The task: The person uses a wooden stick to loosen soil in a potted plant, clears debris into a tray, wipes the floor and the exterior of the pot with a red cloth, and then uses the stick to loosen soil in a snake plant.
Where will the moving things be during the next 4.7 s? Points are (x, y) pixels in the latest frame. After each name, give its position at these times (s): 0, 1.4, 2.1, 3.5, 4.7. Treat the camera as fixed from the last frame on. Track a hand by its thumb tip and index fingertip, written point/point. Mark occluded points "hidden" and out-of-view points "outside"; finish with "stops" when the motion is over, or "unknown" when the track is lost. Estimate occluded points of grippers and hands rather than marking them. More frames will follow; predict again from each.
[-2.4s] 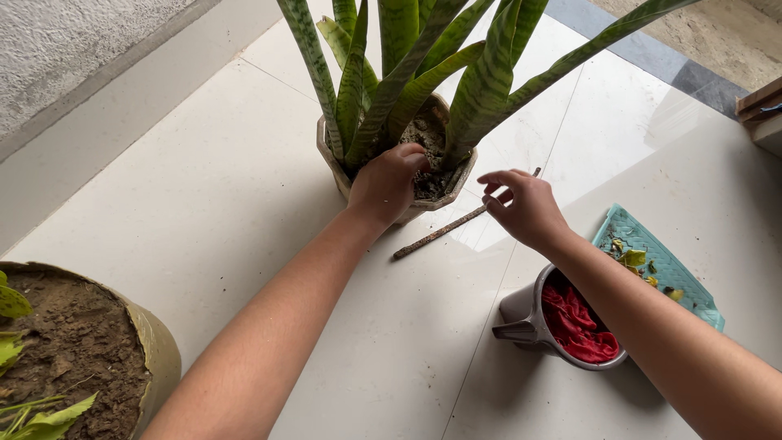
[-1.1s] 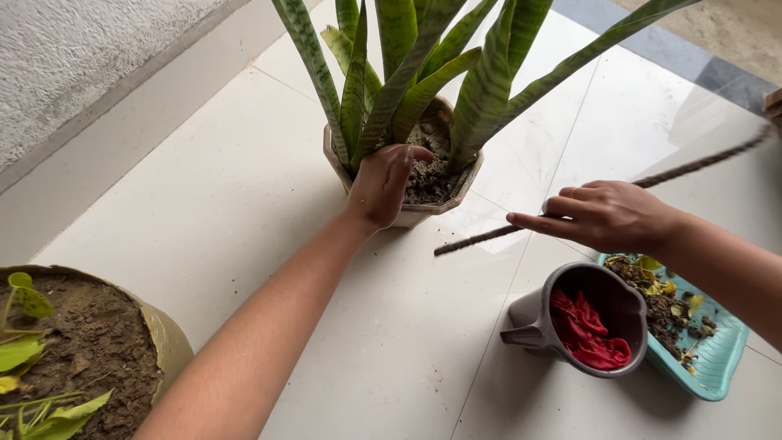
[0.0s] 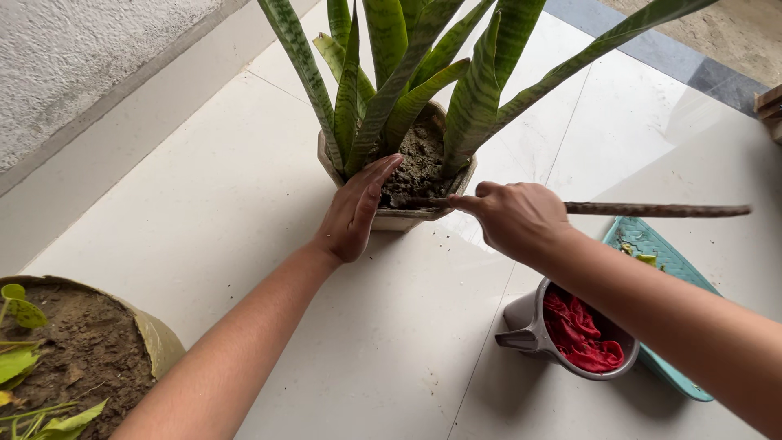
long brown stick: (577, 208) (600, 190) (596, 185) (617, 183) (617, 183)
left hand: (373, 185)/(400, 157) (382, 181)/(401, 154) (393, 187)/(401, 163) (398, 176)/(398, 179) (401, 184)/(407, 176)
right hand: (479, 203)/(441, 199) (485, 182)/(468, 181) (484, 181)/(479, 180) (468, 190)/(460, 183) (463, 205)/(453, 194)

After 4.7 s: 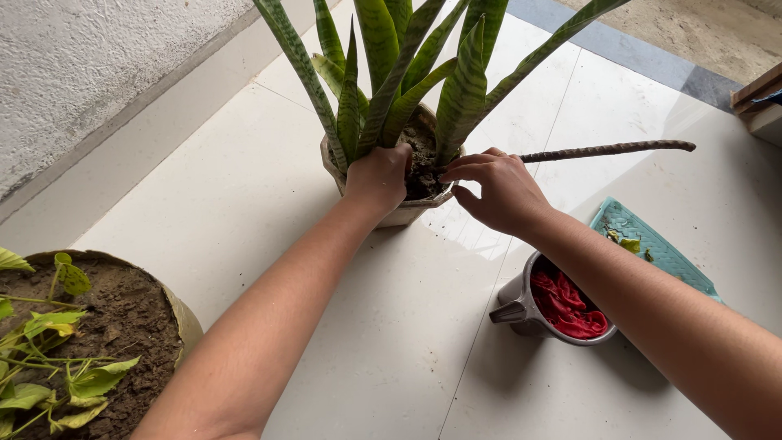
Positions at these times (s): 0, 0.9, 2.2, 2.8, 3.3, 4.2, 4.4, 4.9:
long brown stick: (568, 154) (568, 154) (568, 154) (582, 159) (515, 172) (561, 188) (578, 180) (568, 178)
left hand: (398, 177)/(403, 170) (422, 149)/(422, 167) (417, 215)/(412, 167) (423, 217)/(406, 164) (425, 220)/(405, 164) (402, 222)/(408, 184) (397, 222)/(407, 185) (382, 226)/(401, 192)
right hand: (452, 190)/(443, 181) (495, 181)/(489, 173) (501, 170)/(494, 147) (522, 158)/(511, 143) (457, 172)/(458, 179) (483, 181)/(463, 161) (500, 176)/(477, 167) (499, 179)/(483, 182)

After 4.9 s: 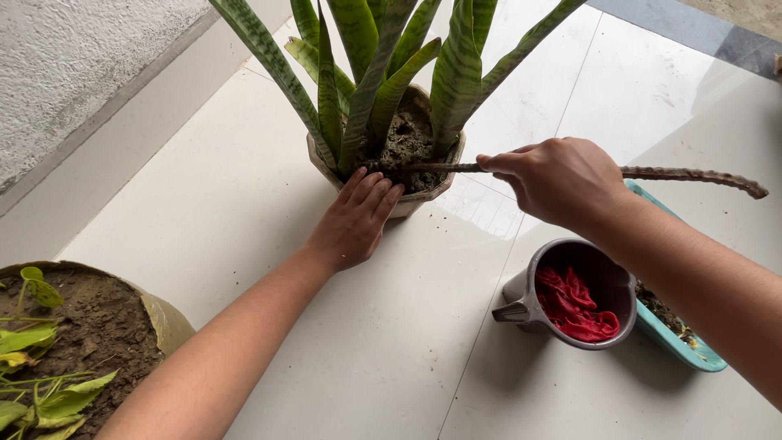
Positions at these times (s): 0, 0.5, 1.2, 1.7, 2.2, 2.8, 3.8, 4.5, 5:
long brown stick: (574, 170) (525, 199) (546, 196) (518, 169) (598, 143) (554, 152) (582, 205) (601, 198) (592, 195)
left hand: (377, 220)/(396, 184) (372, 224)/(398, 185) (370, 224)/(397, 185) (365, 224)/(392, 186) (362, 227)/(389, 188) (346, 224)/(364, 197) (360, 213)/(375, 198) (403, 178)/(409, 147) (418, 189)/(411, 149)
right hand: (500, 170)/(483, 172) (459, 184)/(453, 180) (474, 171)/(463, 164) (440, 168)/(449, 176) (520, 147)/(499, 142) (483, 177)/(479, 178) (498, 187)/(486, 184) (535, 183)/(529, 179) (514, 169)/(497, 162)

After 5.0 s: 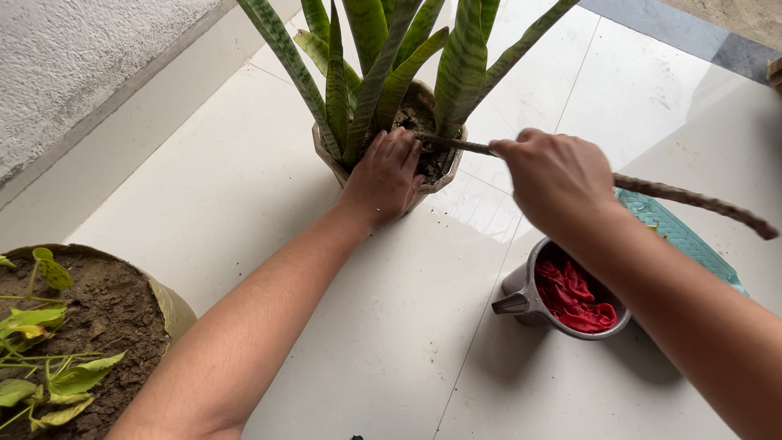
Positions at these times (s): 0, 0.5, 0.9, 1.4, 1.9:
long brown stick: (593, 175) (526, 171) (505, 186) (519, 182) (535, 202)
right hand: (516, 155)/(499, 149) (463, 153)/(463, 146) (469, 163)/(460, 157) (486, 161)/(476, 156) (471, 174)/(480, 180)

